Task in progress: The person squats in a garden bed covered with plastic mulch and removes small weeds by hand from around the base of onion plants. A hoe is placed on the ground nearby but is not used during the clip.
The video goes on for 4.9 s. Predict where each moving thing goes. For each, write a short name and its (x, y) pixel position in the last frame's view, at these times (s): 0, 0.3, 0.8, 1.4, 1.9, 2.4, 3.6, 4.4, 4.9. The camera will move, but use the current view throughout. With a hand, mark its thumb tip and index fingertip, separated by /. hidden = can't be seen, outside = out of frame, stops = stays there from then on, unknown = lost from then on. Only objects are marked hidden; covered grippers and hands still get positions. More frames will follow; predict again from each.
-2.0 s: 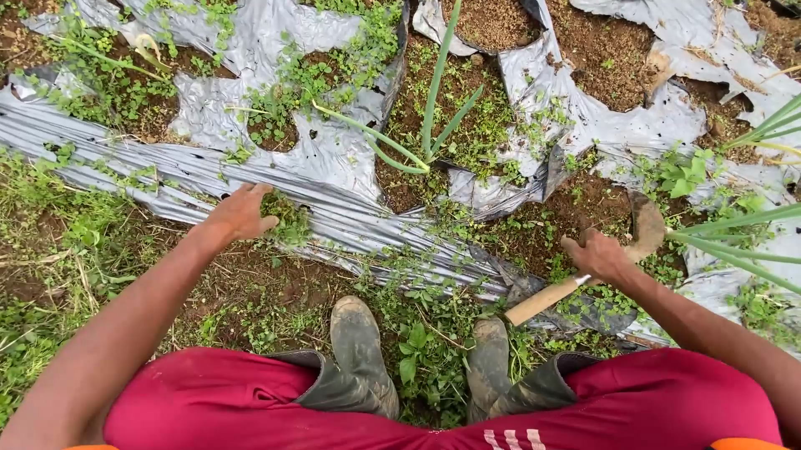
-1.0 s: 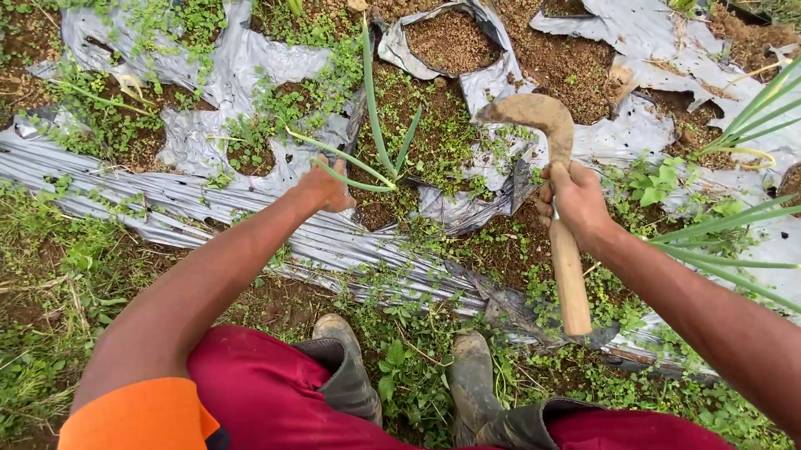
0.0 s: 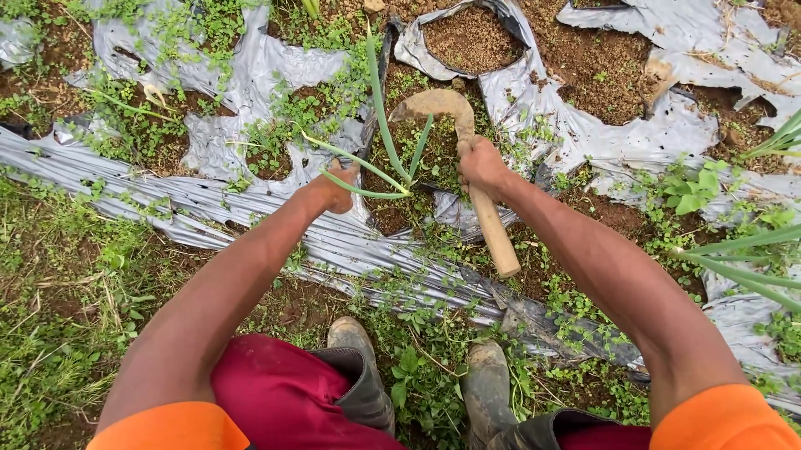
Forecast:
sickle with wooden handle: (474, 175) (479, 182) (511, 187) (530, 193) (545, 191) (497, 182) (494, 167) (484, 154) (484, 154)
left hand: (350, 202)/(359, 171) (343, 199)/(353, 181) (345, 200)/(354, 179) (344, 202)/(354, 178) (345, 204)/(353, 180) (338, 202)/(355, 174) (346, 193)/(351, 180) (298, 119)/(296, 115) (310, 121)/(302, 91)
right hand: (458, 145)/(456, 158) (466, 155)/(460, 164) (497, 159)/(491, 174) (511, 172)/(510, 184) (533, 169)/(531, 183) (471, 161)/(473, 169) (477, 156)/(478, 112) (386, 127)/(393, 130) (385, 127)/(392, 131)

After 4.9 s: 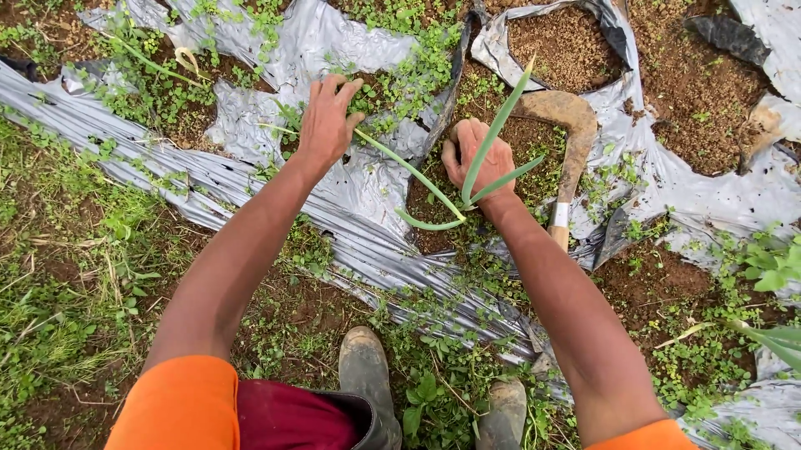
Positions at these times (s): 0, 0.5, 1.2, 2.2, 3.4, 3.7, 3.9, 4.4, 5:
handful of leafy green weeds: (338, 98) (332, 78) (326, 114) (344, 109) (374, 113) (350, 71) (386, 85) (353, 58) (402, 42)
left hand: (364, 115)/(360, 80) (344, 74)/(336, 75) (336, 125)/(335, 119) (353, 123)/(351, 105) (387, 119)/(386, 112) (365, 77)/(363, 71) (401, 93)/(395, 67) (366, 55)/(367, 50) (408, 52)/(415, 26)

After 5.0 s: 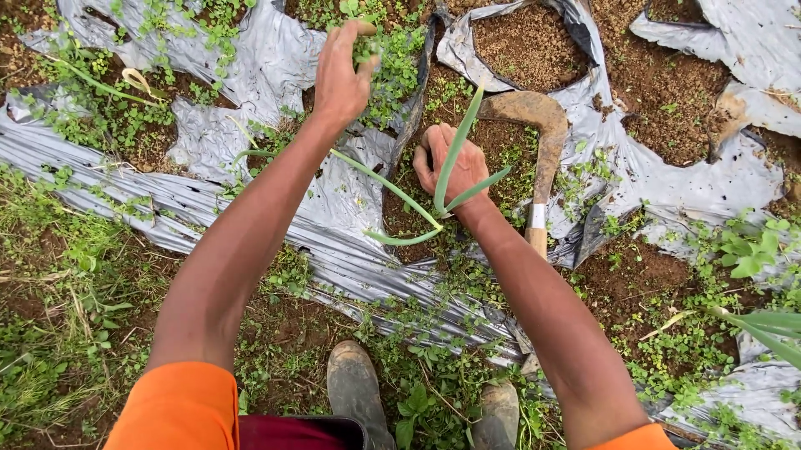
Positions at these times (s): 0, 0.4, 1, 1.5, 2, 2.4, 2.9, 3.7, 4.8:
handful of leafy green weeds: (364, 50) (401, 58) (398, 69) (393, 59) (386, 59) (403, 45) (369, 33) (387, 43) (375, 53)
left hand: (371, 60)/(375, 32) (409, 69)/(405, 67) (407, 79)/(398, 50) (400, 67)/(401, 51) (403, 56)/(399, 54) (412, 55)/(405, 37) (396, 18)/(384, 8) (396, 50)/(393, 33) (388, 59)/(387, 52)

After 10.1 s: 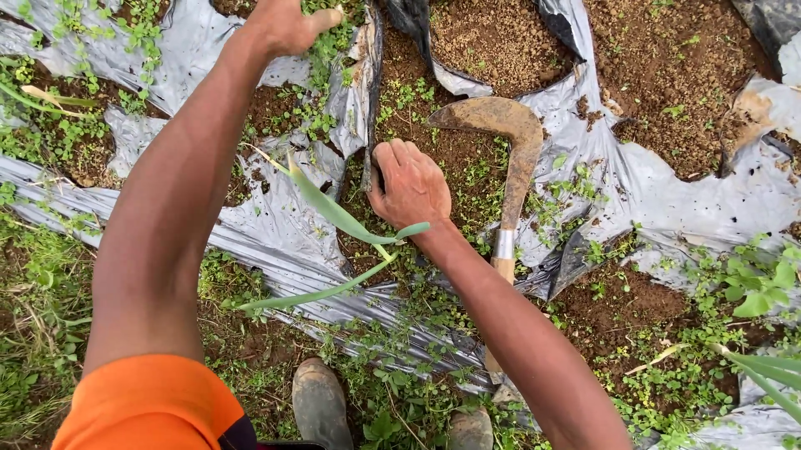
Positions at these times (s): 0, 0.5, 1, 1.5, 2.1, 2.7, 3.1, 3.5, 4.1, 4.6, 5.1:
handful of leafy green weeds: (328, 35) (327, 22) (326, 10) outside (337, 14) outside (330, 3) outside (325, 9) (313, 8) (323, 10)

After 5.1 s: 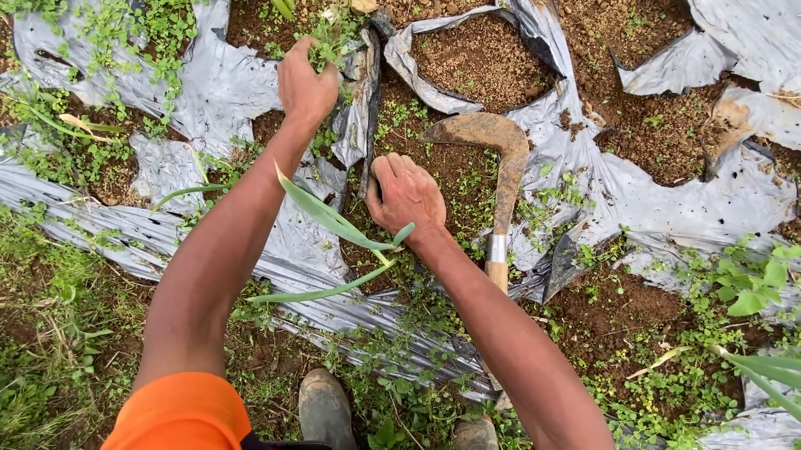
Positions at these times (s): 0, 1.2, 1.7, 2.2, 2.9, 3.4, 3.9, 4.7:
handful of leafy green weeds: (329, 40) (251, 69) (252, 124) (383, 277) (385, 276) (380, 245) (384, 243) (386, 265)
left hand: (335, 61)/(319, 42) (263, 102)/(258, 65) (275, 171)/(235, 110) (390, 342)/(365, 251) (412, 359)/(381, 271) (397, 283)/(348, 216) (387, 275)/(363, 236) (405, 327)/(365, 250)
right hand: (372, 177)/(377, 174) (374, 192)/(380, 181) (441, 217)/(446, 199) (419, 277)/(405, 214) (418, 307)/(416, 225) (411, 275)/(403, 253) (401, 280)/(411, 208) (435, 275)/(411, 248)

